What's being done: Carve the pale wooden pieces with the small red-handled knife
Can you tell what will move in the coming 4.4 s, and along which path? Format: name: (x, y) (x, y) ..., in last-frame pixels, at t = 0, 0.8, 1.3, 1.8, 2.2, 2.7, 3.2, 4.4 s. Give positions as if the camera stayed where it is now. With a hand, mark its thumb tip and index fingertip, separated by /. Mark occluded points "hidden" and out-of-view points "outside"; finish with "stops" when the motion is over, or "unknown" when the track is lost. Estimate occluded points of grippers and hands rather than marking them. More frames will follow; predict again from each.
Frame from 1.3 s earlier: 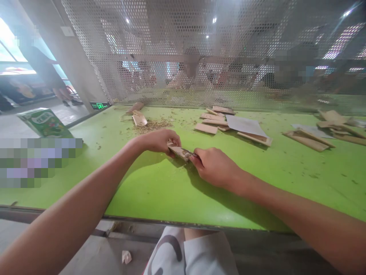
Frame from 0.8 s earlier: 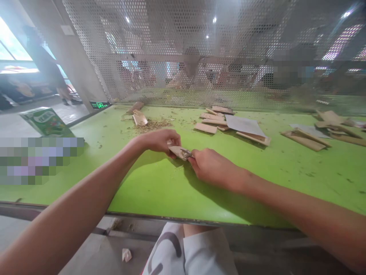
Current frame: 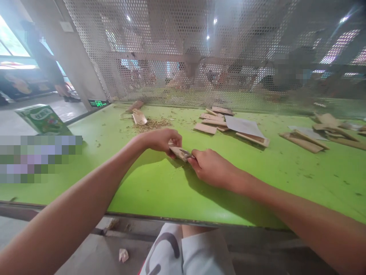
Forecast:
right hand: (190, 158)/(194, 167) (195, 167)/(196, 172) (190, 163)/(198, 174) (190, 159)/(195, 169) (189, 158)/(193, 165) (184, 160)/(193, 167) (189, 159)/(193, 166) (187, 154)/(193, 161)

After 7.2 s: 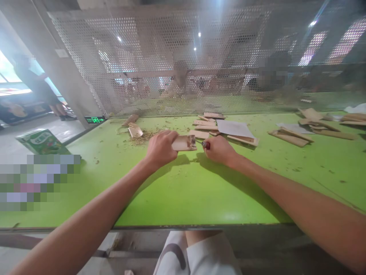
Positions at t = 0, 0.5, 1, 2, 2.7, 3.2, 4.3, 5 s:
pale curved wooden piece: (181, 143) (183, 147) (180, 141) (186, 154) (178, 156) (176, 154) (175, 158) (175, 159)
small red-handled knife: (206, 145) (203, 151) (201, 143) (209, 140) (206, 146) (201, 151) (198, 156) (199, 156)
left hand: (172, 149)/(177, 143) (174, 148)/(181, 142) (181, 146)/(177, 140) (186, 160)/(190, 153) (176, 162)/(177, 153) (173, 161)/(172, 155) (174, 150)/(170, 154) (178, 167)/(172, 161)
right hand: (209, 149)/(208, 155) (209, 154)/(208, 157) (207, 145)/(205, 148) (209, 146)/(206, 148) (197, 148)/(200, 147) (195, 153)/(200, 160) (193, 157)/(198, 164) (194, 160)/(197, 165)

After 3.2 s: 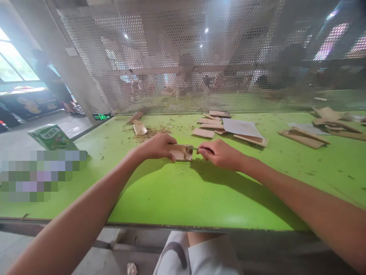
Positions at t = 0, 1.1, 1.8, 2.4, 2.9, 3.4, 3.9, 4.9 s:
left hand: (177, 159)/(175, 154) (177, 148)/(174, 153) (181, 165)/(175, 160) (179, 161)/(179, 159) (179, 161)/(178, 159) (181, 159)/(176, 157) (176, 159)/(176, 152) (176, 159)/(180, 145)
right hand: (199, 151)/(204, 160) (197, 156)/(201, 163) (198, 159)/(201, 164) (198, 158)/(196, 161) (199, 156)/(196, 159) (196, 153)/(194, 153) (199, 148)/(195, 149) (199, 150)/(199, 152)

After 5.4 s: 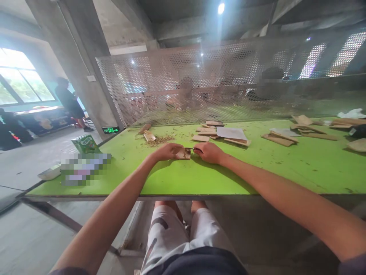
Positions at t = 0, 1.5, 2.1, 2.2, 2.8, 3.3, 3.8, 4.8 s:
left hand: (179, 157)/(183, 148) (177, 140)/(177, 136) (177, 142)/(175, 142) (177, 142)/(176, 143) (176, 142)/(173, 143) (175, 141)/(170, 140) (174, 143)/(171, 146) (176, 144)/(172, 146)

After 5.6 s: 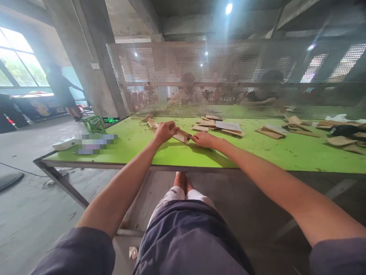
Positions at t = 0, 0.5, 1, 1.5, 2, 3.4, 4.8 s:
left hand: (178, 128)/(174, 131) (178, 128)/(176, 130) (181, 129)/(175, 130) (179, 125)/(172, 131) (179, 129)/(173, 131) (170, 138)/(177, 136) (178, 144)/(183, 136)

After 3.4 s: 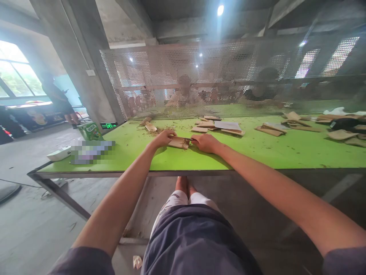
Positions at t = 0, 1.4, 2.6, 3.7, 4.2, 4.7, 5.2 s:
left hand: (169, 141)/(177, 139) (178, 147)/(183, 139) stops

